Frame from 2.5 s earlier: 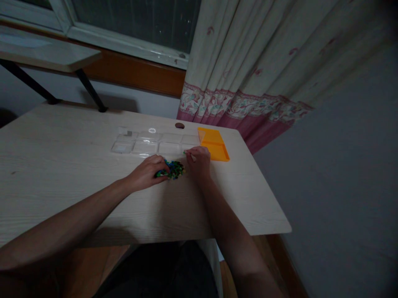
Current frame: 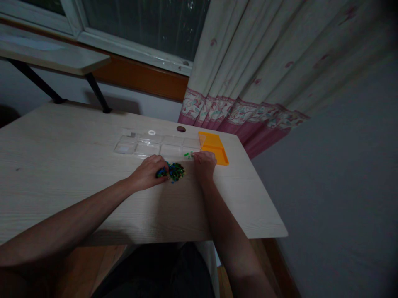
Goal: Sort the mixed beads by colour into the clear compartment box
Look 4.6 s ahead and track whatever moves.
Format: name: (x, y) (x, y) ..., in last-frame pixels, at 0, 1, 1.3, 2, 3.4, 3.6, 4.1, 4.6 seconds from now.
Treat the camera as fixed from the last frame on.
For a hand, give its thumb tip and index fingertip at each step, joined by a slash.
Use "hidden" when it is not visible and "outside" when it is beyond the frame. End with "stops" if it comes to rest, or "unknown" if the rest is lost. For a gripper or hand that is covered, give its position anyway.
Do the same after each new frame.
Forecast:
left hand: (168, 176)/(167, 172) (167, 163)/(164, 166) (166, 159)/(162, 166) (166, 161)/(170, 163) (171, 178)/(172, 172) (171, 181)/(174, 176) (173, 182)/(176, 178) (168, 169)/(172, 167)
right hand: (195, 154)/(193, 155) (176, 162)/(175, 161) (165, 166)/(165, 164) (181, 156)/(178, 157) (195, 153)/(193, 152) (195, 153)/(192, 152) (193, 153)/(190, 153) (185, 158)/(183, 158)

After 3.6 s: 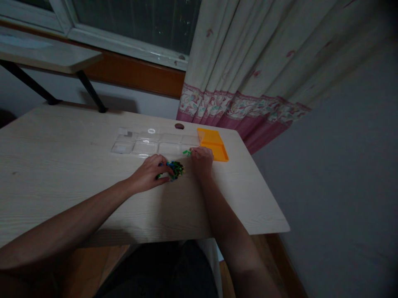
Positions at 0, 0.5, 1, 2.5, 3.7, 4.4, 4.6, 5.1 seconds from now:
left hand: (170, 179)/(173, 174) (172, 180)/(175, 176) (166, 167)/(170, 165) (162, 163)/(167, 160) (163, 163)/(166, 160) (167, 172)/(170, 167) stops
right hand: (193, 150)/(191, 150) (192, 150)/(189, 150) (183, 156)/(182, 156) (178, 162)/(174, 161) (195, 150)/(196, 154) (183, 155)/(182, 157) (179, 161)/(177, 161) (182, 165)/(178, 164)

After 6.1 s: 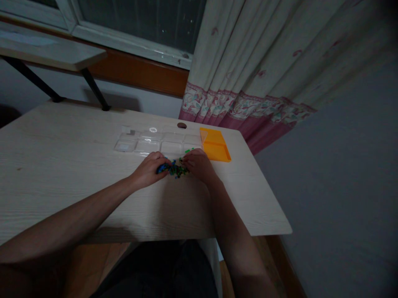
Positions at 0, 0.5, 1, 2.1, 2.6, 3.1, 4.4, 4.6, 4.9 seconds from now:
left hand: (169, 171)/(171, 166) (168, 169)/(171, 166) (169, 170)/(170, 166) (168, 162)/(171, 162) (162, 154)/(159, 159) (162, 150)/(157, 161) (168, 161)/(171, 158) (171, 165)/(171, 159) (171, 166)/(170, 162)
right hand: (183, 162)/(182, 162) (180, 168)/(178, 166) (180, 169)/(179, 168) (184, 160)/(181, 158) (187, 158)/(183, 157) (176, 158)/(174, 161) (173, 156)/(172, 163) (171, 159)/(171, 164) (170, 160)/(171, 167)

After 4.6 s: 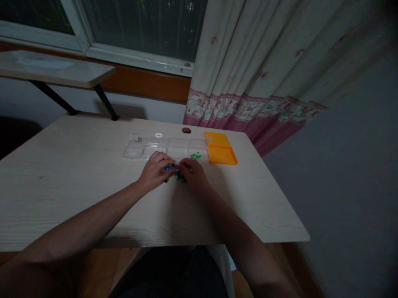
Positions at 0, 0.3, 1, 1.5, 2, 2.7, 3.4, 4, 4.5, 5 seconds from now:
left hand: (177, 170)/(177, 164) (177, 171)/(176, 167) (155, 147)/(155, 148) (156, 147)/(156, 145) (155, 147)/(156, 144) (162, 153)/(164, 149) (171, 167)/(175, 163) (175, 171)/(175, 170) (166, 153)/(167, 151) (165, 155)/(169, 151)
right hand: (177, 163)/(177, 169) (176, 165)/(177, 172) (186, 158)/(183, 162) (181, 167)/(177, 167) (183, 168)/(180, 166) (182, 169)/(178, 166) (181, 169)/(180, 169) (178, 171)/(176, 168) (186, 165)/(180, 160) (189, 163)/(184, 162)

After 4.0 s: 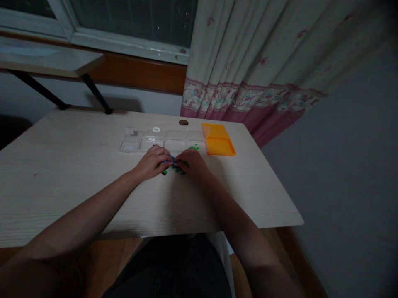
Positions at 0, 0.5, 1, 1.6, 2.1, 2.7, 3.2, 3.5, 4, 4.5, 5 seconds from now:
yellow-green bead: hidden hidden hidden hidden hidden hidden hidden (202, 148) (214, 148) (216, 145) hidden
left hand: (173, 163)/(173, 163) (163, 147)/(165, 144) (162, 148)/(167, 144) (174, 168)/(175, 163) (174, 174)/(174, 163) (175, 175)/(173, 165) (175, 174)/(172, 164) (174, 172)/(172, 162) (169, 158)/(169, 155) (167, 159)/(163, 159) (165, 173)/(154, 170)
right hand: (176, 163)/(174, 160) (184, 157)/(178, 153) (187, 156)/(182, 154) (188, 161)/(184, 159) (187, 161)/(186, 160) (187, 162)/(185, 161) (190, 168)/(187, 170) (205, 146)/(203, 148) (216, 146)/(214, 147) (213, 141)/(210, 142) (203, 144)/(200, 145)

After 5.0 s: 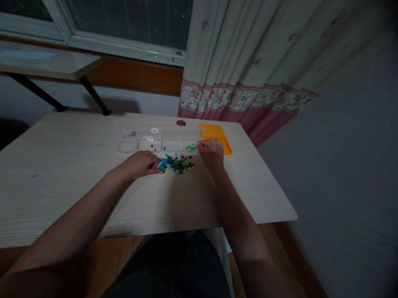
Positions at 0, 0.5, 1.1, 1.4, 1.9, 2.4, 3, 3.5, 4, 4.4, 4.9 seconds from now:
left hand: (163, 173)/(152, 170) (168, 174)/(163, 169) (170, 172)/(166, 169) (171, 169)/(167, 169) (149, 143)/(147, 145) (145, 142)/(143, 144) (159, 154)/(157, 154) (162, 164)/(163, 163) (161, 164)/(163, 164) (161, 164)/(163, 165) (166, 170)/(162, 166)
right hand: (200, 143)/(197, 145) (197, 144)/(195, 146) (197, 144)/(195, 146) (197, 144)/(195, 146) (196, 145)/(194, 147) (181, 157)/(181, 157) (170, 168)/(169, 167) (169, 169)/(169, 165) (170, 167)/(169, 168) (172, 163)/(171, 163) (200, 145)/(199, 148)

